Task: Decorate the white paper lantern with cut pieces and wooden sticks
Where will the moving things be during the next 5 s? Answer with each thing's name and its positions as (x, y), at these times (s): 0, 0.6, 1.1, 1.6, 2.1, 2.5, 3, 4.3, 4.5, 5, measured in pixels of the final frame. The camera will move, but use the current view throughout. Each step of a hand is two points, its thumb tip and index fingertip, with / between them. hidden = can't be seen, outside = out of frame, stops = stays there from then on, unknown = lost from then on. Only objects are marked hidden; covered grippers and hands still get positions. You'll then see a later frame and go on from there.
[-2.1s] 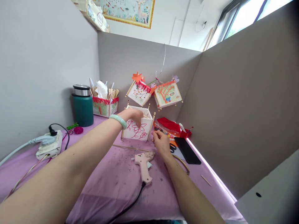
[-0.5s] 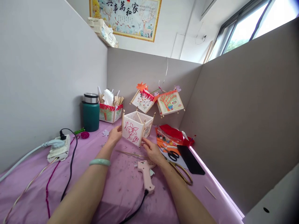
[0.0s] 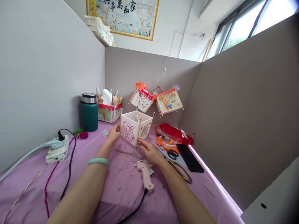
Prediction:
white paper lantern with drawings: (135, 128) (137, 128) (142, 131) stops
thin wooden stick: (130, 154) (130, 154) (130, 154) (138, 155) (146, 145) (147, 144) (148, 144) (134, 141) (133, 141) (130, 143)
large gold-handled scissors: (178, 169) (178, 169) (178, 169) (178, 169) (178, 169) (178, 169) (178, 169) (167, 156) (161, 156) (157, 156)
right hand: (141, 147)/(135, 139) (143, 144)/(140, 142) (153, 140)/(151, 140) (156, 140)/(155, 140) (155, 138)/(153, 143) (154, 139)/(152, 138) (153, 139)/(152, 141) (161, 158)/(161, 146) (154, 155)/(155, 145) (150, 159)/(152, 146)

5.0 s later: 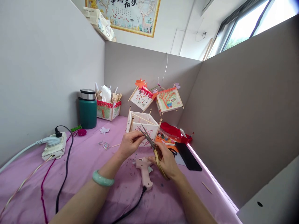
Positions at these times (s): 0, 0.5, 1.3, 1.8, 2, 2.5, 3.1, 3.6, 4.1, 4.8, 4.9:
white paper lantern with drawings: (143, 127) (143, 127) (143, 127) (143, 127) (143, 127) (143, 127) (143, 127) (143, 127) (142, 131) (140, 140) (140, 140)
thin wooden stick: (130, 141) (128, 141) (129, 139) (129, 139) (131, 139) (133, 134) (139, 138) (142, 143) (154, 135) (149, 123) (147, 121)
large gold-handled scissors: (156, 154) (158, 156) (158, 156) (159, 156) (159, 154) (169, 151) (175, 162) (188, 174) stops
left hand: (145, 137)/(147, 137) (145, 139)/(147, 139) (145, 139)/(148, 138) (145, 139)/(147, 139) (146, 138)/(147, 138) (140, 132)/(143, 134) (149, 136)/(152, 134) (152, 123)/(152, 118) (136, 116)/(136, 113) (144, 114)/(144, 118) (148, 113)/(147, 116)
right hand: (149, 157)/(152, 144) (150, 158)/(152, 148) (150, 158)/(153, 146) (151, 156)/(154, 152) (153, 153)/(156, 149) (164, 152)/(167, 144) (173, 164)/(170, 160) (140, 150)/(143, 154) (151, 138)/(153, 144) (146, 124)/(148, 127) (144, 123)/(147, 125)

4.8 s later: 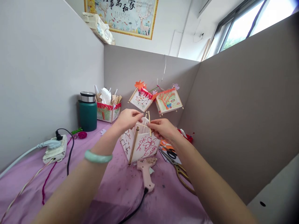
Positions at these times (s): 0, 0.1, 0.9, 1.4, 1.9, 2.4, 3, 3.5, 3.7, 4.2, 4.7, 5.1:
white paper lantern with drawings: (140, 141) (140, 141) (142, 140) (142, 140) (141, 141) (141, 141) (142, 140) (141, 138) (140, 137) (134, 134) stops
thin wooden stick: (149, 124) (148, 122) (143, 123) (142, 122) (143, 122) (142, 124) (137, 116) (115, 100) (122, 108) (118, 108) (130, 100) (148, 110)
left hand: (144, 116)/(144, 119) (148, 115)/(146, 117) (146, 120)/(146, 120) (145, 120)/(145, 121) (143, 122)/(145, 121) (144, 123)/(145, 122) (139, 117)/(142, 116) (123, 108)/(122, 109) (125, 114)/(124, 117) (120, 118)/(119, 119) (127, 103)/(131, 105) (147, 110)/(149, 113)
right hand: (146, 126)/(148, 129) (144, 124)/(147, 127) (161, 142)/(158, 139) (160, 145)/(156, 142) (159, 145)/(155, 142) (158, 145)/(154, 143) (159, 142)/(156, 142) (144, 148)/(145, 146) (132, 149)/(138, 147) (147, 139)/(148, 139) (148, 142)/(150, 140) (154, 130)/(156, 127)

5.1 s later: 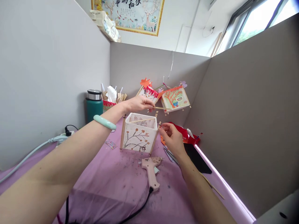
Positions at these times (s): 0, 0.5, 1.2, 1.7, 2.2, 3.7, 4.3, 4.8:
thin wooden stick: (154, 108) (152, 117) (146, 120) (146, 121) (145, 122) stops
left hand: (153, 108)/(155, 111) (149, 117)/(152, 119) (149, 120)/(152, 122) (148, 120)/(151, 123) (148, 123)/(152, 125) (148, 126)/(152, 128) (150, 124)/(152, 126) (150, 124)/(153, 126)
right hand: (159, 129)/(162, 126) (162, 119)/(159, 116) (157, 124)/(158, 120) (159, 125)/(158, 121) (159, 129)/(160, 124) (157, 132)/(157, 129) stops

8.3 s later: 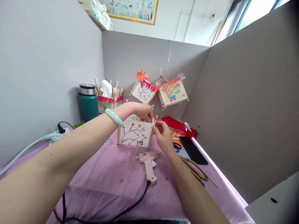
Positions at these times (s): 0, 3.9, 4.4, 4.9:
white paper lantern with drawings: (135, 131) (141, 129) stops
left hand: (148, 122)/(149, 125) (121, 126)/(122, 128) unknown
right hand: (154, 127)/(154, 124) (158, 136)/(156, 135) (157, 137)/(156, 135) (160, 136)/(157, 132)

